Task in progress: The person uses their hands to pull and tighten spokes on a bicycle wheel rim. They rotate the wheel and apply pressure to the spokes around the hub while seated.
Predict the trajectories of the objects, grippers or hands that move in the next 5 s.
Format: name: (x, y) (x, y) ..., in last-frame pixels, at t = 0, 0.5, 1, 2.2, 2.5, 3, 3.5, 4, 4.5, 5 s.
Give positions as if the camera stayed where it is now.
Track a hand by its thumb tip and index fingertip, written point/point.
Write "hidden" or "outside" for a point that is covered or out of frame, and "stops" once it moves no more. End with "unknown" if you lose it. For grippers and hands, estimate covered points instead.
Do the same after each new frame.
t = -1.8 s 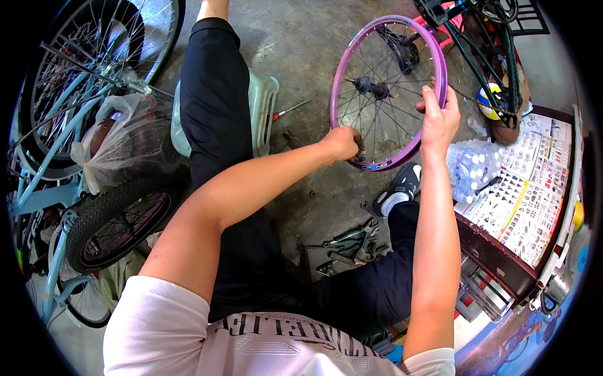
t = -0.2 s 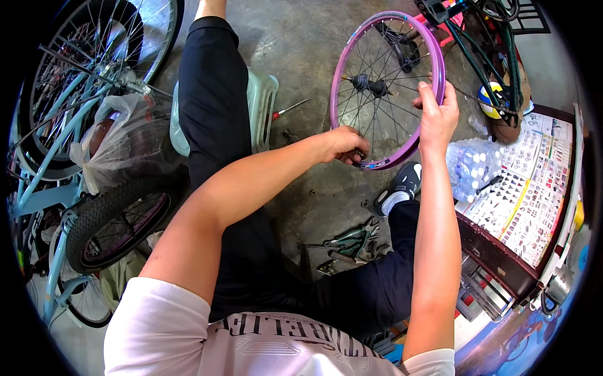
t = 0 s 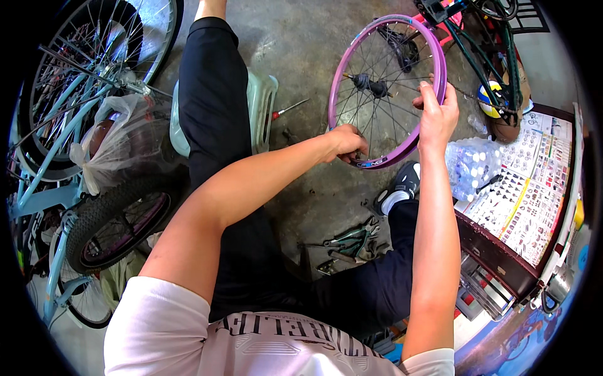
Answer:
round metal spoke wrench: (360, 153) (365, 150) (362, 154) (362, 149) (364, 153) (365, 152) (357, 139) (360, 147) (362, 146) (378, 157)
left hand: (366, 148)/(364, 149) (361, 149)/(362, 148) (370, 148)/(365, 149) (367, 151)/(360, 147) (365, 151)/(361, 147) (365, 149)/(365, 148) (350, 143)/(350, 136) (355, 148)/(354, 141) (360, 145)/(361, 140) (367, 152)/(373, 146)
right hand: (425, 81)/(429, 80) (425, 82)/(427, 82) (427, 85)/(431, 82) (423, 82)/(427, 80) (424, 82)/(428, 81) (421, 81)/(425, 80) (420, 81)/(423, 79) (418, 79)/(422, 77) (413, 70)/(417, 69) (422, 98)/(428, 90)

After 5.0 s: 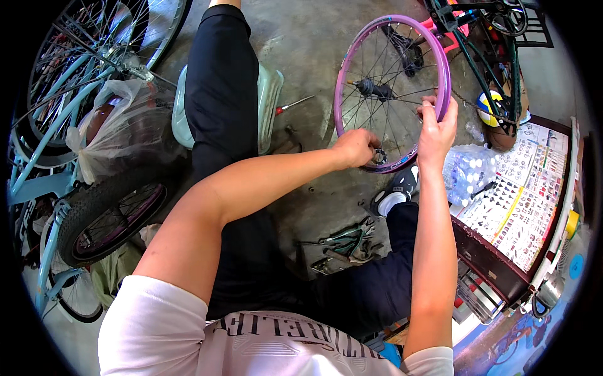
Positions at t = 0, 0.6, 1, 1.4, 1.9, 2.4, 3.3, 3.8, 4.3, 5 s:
left hand: (369, 152)/(374, 146) (382, 156)/(385, 150) (385, 159)/(388, 150) (390, 162)/(387, 157) (367, 151)/(375, 145) (386, 159)/(386, 155) (372, 151)/(374, 148) (382, 161)/(386, 155) (368, 153)/(376, 150) (386, 161)/(383, 157)

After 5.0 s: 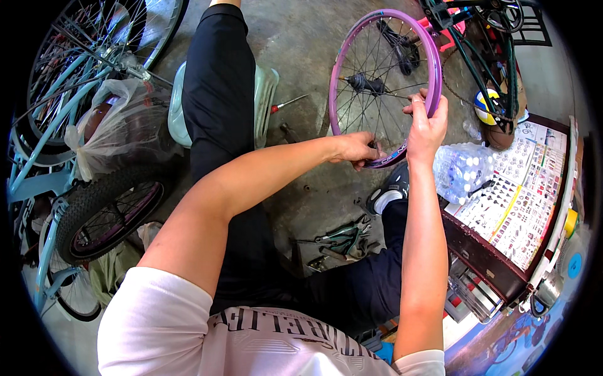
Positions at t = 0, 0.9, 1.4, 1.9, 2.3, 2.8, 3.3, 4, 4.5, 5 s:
round metal spoke wrench: (375, 148) (377, 149) (373, 152) (351, 133) (352, 140) (352, 138) (357, 138) (359, 133) (361, 140) (355, 137)
left hand: (381, 159)/(379, 155) (376, 158)/(381, 153) (371, 154)/(374, 153) (346, 132)/(350, 127) (350, 138)/(357, 135) (346, 134)/(355, 133) (354, 140)/(360, 134) (360, 140)/(358, 135) (358, 141)/(365, 138) (348, 138)/(349, 131)

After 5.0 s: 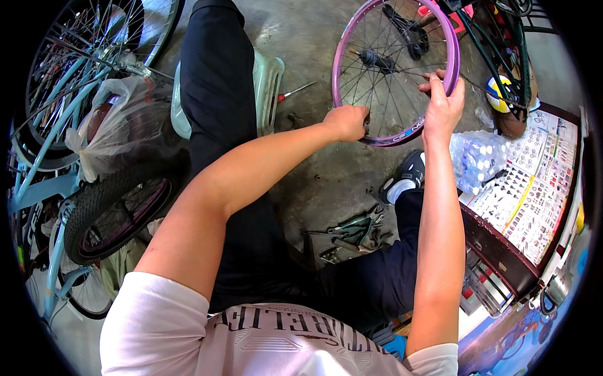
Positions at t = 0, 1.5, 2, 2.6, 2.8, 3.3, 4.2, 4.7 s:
purple bicycle wheel: (394, 67) (401, 80) stops
round metal spoke wrench: (367, 124) (366, 138) (369, 136) (374, 141) (371, 142) (375, 137) stops
left hand: (359, 126)/(360, 119) (360, 139)/(367, 133) (362, 137)/(365, 130) (381, 134)/(373, 138) (375, 137)/(372, 137) (380, 149)/(378, 136) (365, 138)/(371, 129) (378, 142)/(373, 136)

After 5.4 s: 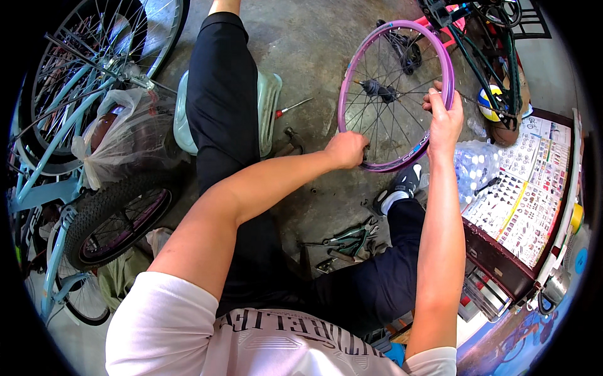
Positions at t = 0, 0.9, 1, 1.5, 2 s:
round metal spoke wrench: (366, 150) (365, 154) (363, 152) (366, 148) (349, 133)
left hand: (360, 151)/(364, 146) (357, 154)/(366, 146) (357, 152)/(364, 143) (366, 153)/(361, 147) (344, 133)/(351, 127)

